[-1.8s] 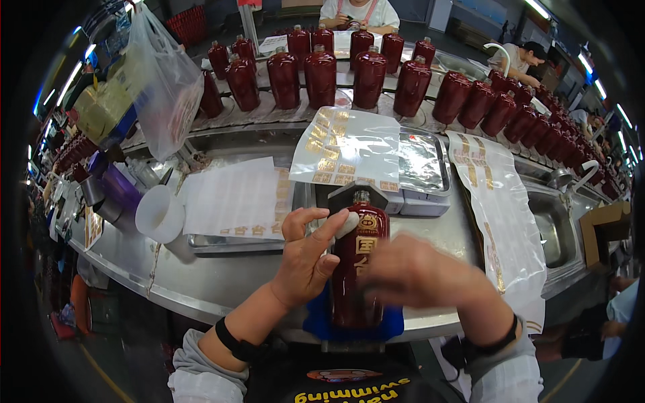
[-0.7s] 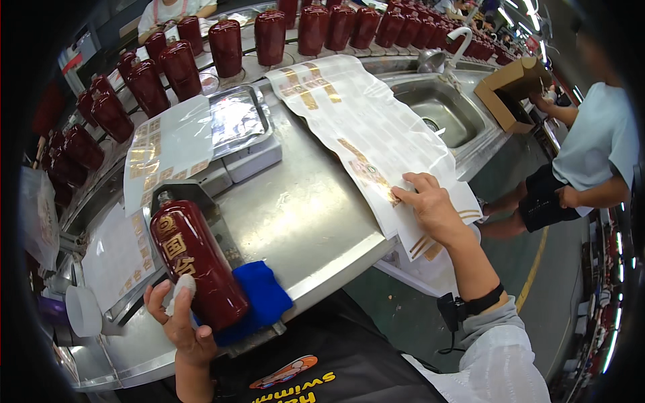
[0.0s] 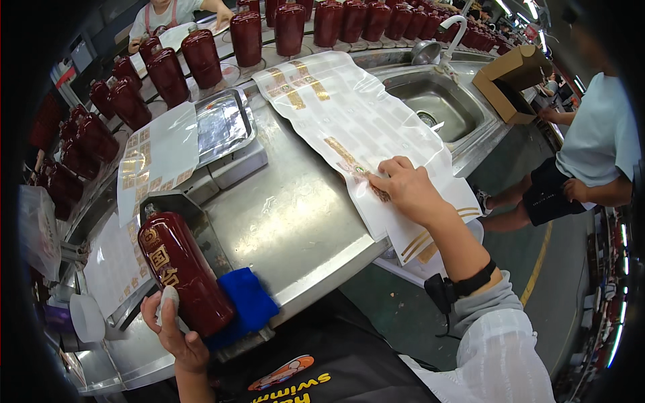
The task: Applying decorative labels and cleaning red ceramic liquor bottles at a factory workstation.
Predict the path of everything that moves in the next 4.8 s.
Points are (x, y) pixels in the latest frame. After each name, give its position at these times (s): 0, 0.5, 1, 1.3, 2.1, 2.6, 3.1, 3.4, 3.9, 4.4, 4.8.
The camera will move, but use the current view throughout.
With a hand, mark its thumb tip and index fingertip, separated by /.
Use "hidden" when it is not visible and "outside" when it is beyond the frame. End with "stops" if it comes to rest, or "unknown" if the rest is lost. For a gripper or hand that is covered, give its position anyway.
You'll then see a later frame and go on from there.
gold decorative label strip: (360, 170) (355, 167) (355, 167) (356, 167) (354, 177) (330, 183) (305, 123) (337, 128) (338, 114) (347, 102) (341, 107)
left hand: (190, 334)/(167, 296) (190, 336)/(167, 299) (228, 293)/(212, 255) (280, 235)/(283, 202) (333, 160)/(352, 144) (317, 171)/(323, 170) (268, 138)/(266, 135) (218, 146)/(217, 146) (139, 276)/(142, 271) (158, 316)/(161, 313) (170, 308)/(169, 300)
right hand: (389, 190)/(375, 182) (373, 175)/(370, 169) (370, 170)/(370, 166) (369, 171)/(366, 165) (368, 170)/(368, 164) (358, 179)/(345, 173) (338, 115)/(344, 126) (356, 108)/(360, 106) (343, 83)/(350, 84) (360, 98)/(366, 94) (350, 95)/(355, 94)

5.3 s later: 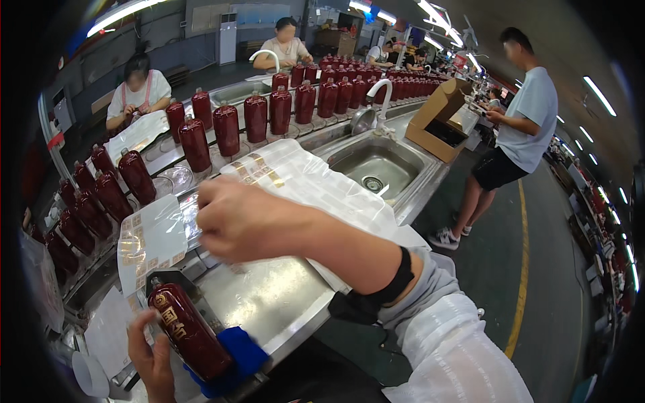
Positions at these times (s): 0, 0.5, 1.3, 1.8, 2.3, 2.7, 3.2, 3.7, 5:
gold decorative label strip: (252, 244) (173, 365) (222, 347) (215, 339) (215, 338) (216, 338) (215, 338) (214, 338) (209, 340)
left hand: (160, 334)/(149, 311) (164, 374)/(164, 363) (201, 366)/(207, 369) (192, 351)/(198, 355) (191, 349)/(195, 353) (191, 348)/(196, 353) (192, 348)/(195, 354) (190, 347)/(194, 354) (190, 349)/(189, 347)
right hand: (206, 239)/(216, 237) (163, 353)/(179, 346) (258, 326)/(263, 326) (253, 318)/(256, 319) (248, 318)/(253, 319) (246, 317)/(251, 320) (244, 318)/(250, 320) (241, 320)/(248, 322) (239, 352)/(208, 332)

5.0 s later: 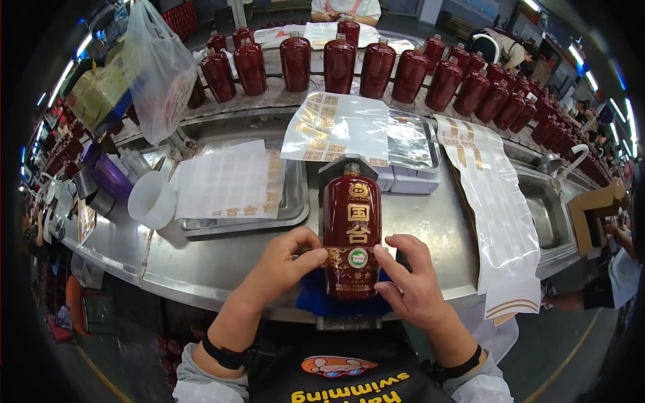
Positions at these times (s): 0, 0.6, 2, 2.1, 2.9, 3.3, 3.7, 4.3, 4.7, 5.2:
gold decorative label strip: (356, 258) (355, 258) (351, 257) (352, 257) (359, 258) (356, 257) (372, 255) (367, 256) (355, 257) (350, 258)
green plastic squeegee: hidden hidden (387, 285) (380, 286) (387, 271) (390, 264) stops
left hand: (324, 252)/(318, 248) (332, 255)/(316, 219) (343, 281)/(317, 220) (343, 281)/(318, 221) (344, 300)/(320, 236) (335, 256)/(320, 222) (372, 298)/(351, 246) (360, 297)/(342, 245) (355, 296)/(328, 241) (357, 302)/(323, 237)
right hand: (373, 287)/(371, 252) (376, 288)/(375, 251) (394, 295)/(393, 279) (393, 298)/(389, 282) (382, 292)/(384, 253) (369, 299)/(368, 259) (374, 297)/(370, 260) (371, 300)/(370, 258) (366, 301)/(366, 261) (366, 300)/(374, 256)

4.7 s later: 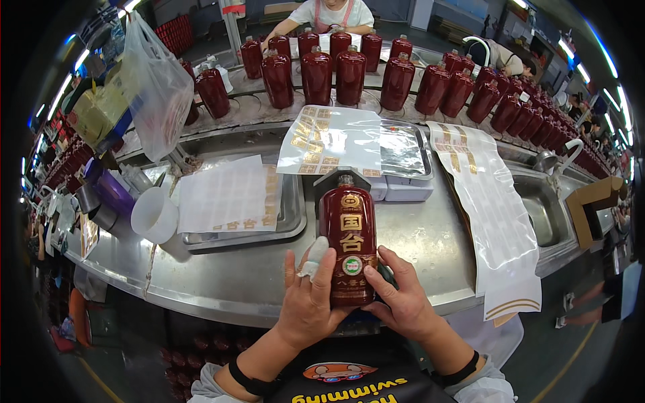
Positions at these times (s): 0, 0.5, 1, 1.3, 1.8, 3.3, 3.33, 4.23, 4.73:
green plastic squeegee: (386, 274) (385, 272) (373, 271) (385, 273) (376, 255) (380, 290) (382, 268) (372, 272) (363, 325)
left hand: (354, 303)/(325, 251) (355, 310)/(320, 248) (352, 303)/(335, 255) (346, 301)/(327, 257) (337, 292)/(338, 242) (359, 306)/(324, 249) (359, 305)/(330, 251) (347, 306)/(320, 258) (344, 303)/(310, 247)
right hand: (365, 308)/(362, 269) (365, 307)/(370, 264) (376, 263)/(376, 253) (386, 265)/(384, 261) (376, 246)/(377, 235) (378, 299)/(380, 286) (385, 288)/(388, 277) (375, 273)/(375, 253) (372, 303)/(368, 292)

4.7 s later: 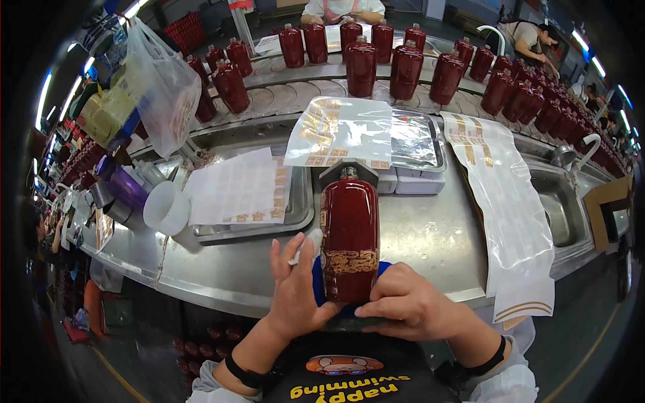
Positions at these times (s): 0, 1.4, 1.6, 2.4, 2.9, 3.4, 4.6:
green plastic squeegee: (361, 321) (379, 268) (370, 295) (374, 269) (380, 266) (400, 267) (400, 226)
left hand: (347, 298)/(312, 240) (353, 300)/(318, 241) (356, 298)/(318, 240) (357, 301)/(323, 245) (337, 284)/(318, 237) (344, 258)/(332, 227) (321, 270)/(322, 253)
right hand: (373, 299)/(368, 288) (376, 296)/(368, 276) (374, 295)/(367, 274) (379, 287)/(374, 267) (384, 279)/(382, 262) (396, 266)/(400, 257) (388, 226)/(388, 210)

